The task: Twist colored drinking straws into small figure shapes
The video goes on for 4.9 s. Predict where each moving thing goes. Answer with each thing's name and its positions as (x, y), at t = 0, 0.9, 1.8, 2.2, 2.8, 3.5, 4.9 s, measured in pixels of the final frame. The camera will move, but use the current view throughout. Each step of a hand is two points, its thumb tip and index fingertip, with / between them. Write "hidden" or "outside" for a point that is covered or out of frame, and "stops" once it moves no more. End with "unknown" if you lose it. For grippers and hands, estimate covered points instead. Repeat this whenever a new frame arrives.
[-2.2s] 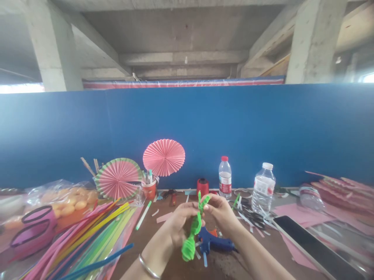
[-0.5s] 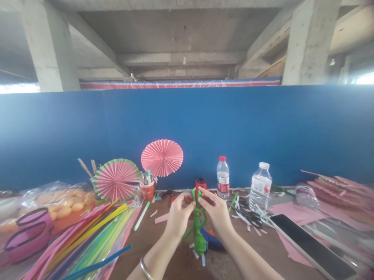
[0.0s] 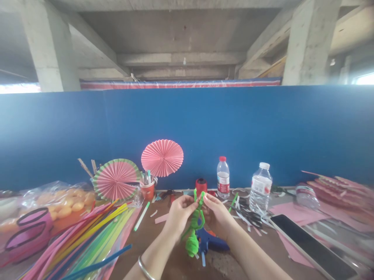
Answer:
green pipe-cleaner figure: (195, 226) (192, 228) (192, 227) (187, 223) (192, 200) (195, 192) (196, 198)
left hand: (198, 203)/(196, 203) (200, 205)/(198, 211) (200, 209)/(200, 210) (187, 223)/(187, 221) (174, 189)/(177, 186) (192, 206)/(193, 208) (193, 206)/(195, 213)
right hand: (204, 196)/(201, 199) (202, 199)/(200, 202) (203, 196)/(202, 202) (206, 195)/(200, 196) (195, 209)/(193, 211) (198, 201)/(195, 201) (195, 203)/(193, 208)

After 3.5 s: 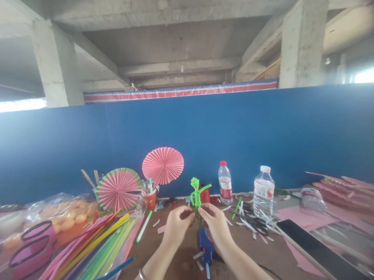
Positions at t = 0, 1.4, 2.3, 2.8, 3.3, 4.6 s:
green pipe-cleaner figure: (197, 199) (198, 205) (207, 203) (208, 204) (205, 207) (202, 201)
left hand: (194, 214)/(195, 216) (195, 213)/(197, 222) (196, 218)/(200, 217) (194, 217)/(198, 214) (193, 218)/(196, 217) (201, 219)/(199, 214)
right hand: (200, 208)/(198, 208) (197, 210)/(195, 216) (200, 208)/(202, 213) (200, 209)/(199, 210) (198, 212)/(197, 211) (205, 203)/(203, 207)

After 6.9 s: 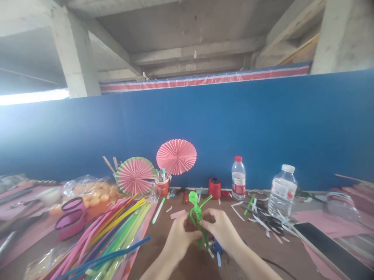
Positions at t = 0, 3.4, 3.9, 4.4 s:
green pipe-cleaner figure: (198, 215) hidden (193, 244) (186, 236)
bundle of colored pipe cleaners: (106, 239) (112, 246) (121, 243) (121, 243)
left hand: (203, 234)/(201, 218) (123, 224)/(122, 208) (197, 241)/(196, 241) (187, 233)/(187, 234)

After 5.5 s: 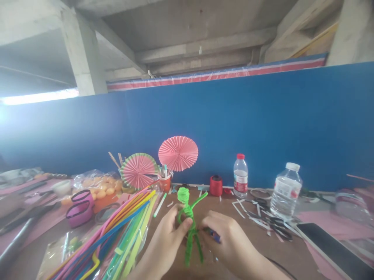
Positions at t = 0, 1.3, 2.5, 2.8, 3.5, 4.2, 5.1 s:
green pipe-cleaner figure: (189, 218) (194, 226) (189, 218) (190, 218) (189, 225) (190, 229) (198, 250)
left hand: (192, 218)/(192, 204) (195, 239)/(196, 238) (200, 227)/(199, 221) (200, 226)/(196, 216) (199, 227)/(197, 224) (195, 225)/(195, 223) (198, 250)/(205, 248)
right hand: (207, 231)/(205, 239) (209, 237)/(208, 244) (209, 229)/(201, 223) (208, 229)/(202, 227) (205, 230)/(202, 230) (205, 234)/(199, 236) (212, 245)/(207, 248)

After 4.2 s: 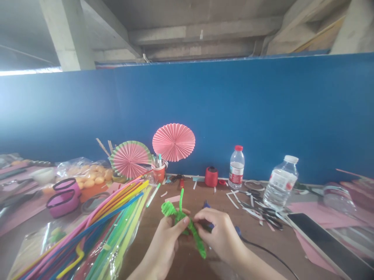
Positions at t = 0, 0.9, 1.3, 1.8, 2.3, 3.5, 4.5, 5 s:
green pipe-cleaner figure: (183, 220) (191, 241) (189, 239) (188, 233) (191, 227) (191, 229) (199, 253) (190, 228)
left hand: (190, 217)/(189, 214) (191, 240)/(198, 239) (189, 239)/(194, 243) (192, 224)/(191, 230) (187, 226)/(190, 230) (184, 227)/(183, 234) (196, 248)/(193, 247) (179, 228)/(183, 233)
right hand: (199, 225)/(193, 227) (205, 236)/(200, 239) (202, 232)/(198, 232) (200, 224)/(196, 227) (202, 232)/(196, 234) (212, 228)/(210, 236) (204, 226)/(202, 231) (206, 236)/(205, 240)

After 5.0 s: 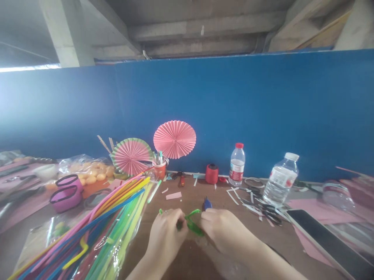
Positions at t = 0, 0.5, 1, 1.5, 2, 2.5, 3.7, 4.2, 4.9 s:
green pipe-cleaner figure: (191, 223) (198, 240) (189, 218) (198, 238) (189, 217) (192, 227) (193, 226) (196, 229) (189, 217)
left hand: (180, 223)/(184, 228) (187, 236)/(193, 241) (179, 217)/(180, 225) (185, 231)/(190, 237) (179, 218)/(179, 227) (180, 225)/(183, 232) (182, 226)/(185, 234) (183, 226)/(187, 234) (181, 217)/(180, 227)
right hand: (206, 230)/(206, 235) (204, 218)/(202, 221) (207, 223)/(206, 230) (207, 223)/(207, 229) (205, 218)/(205, 226) (199, 231)/(203, 238) (199, 227)/(205, 235) (206, 205)/(206, 213) (203, 221)/(202, 226)

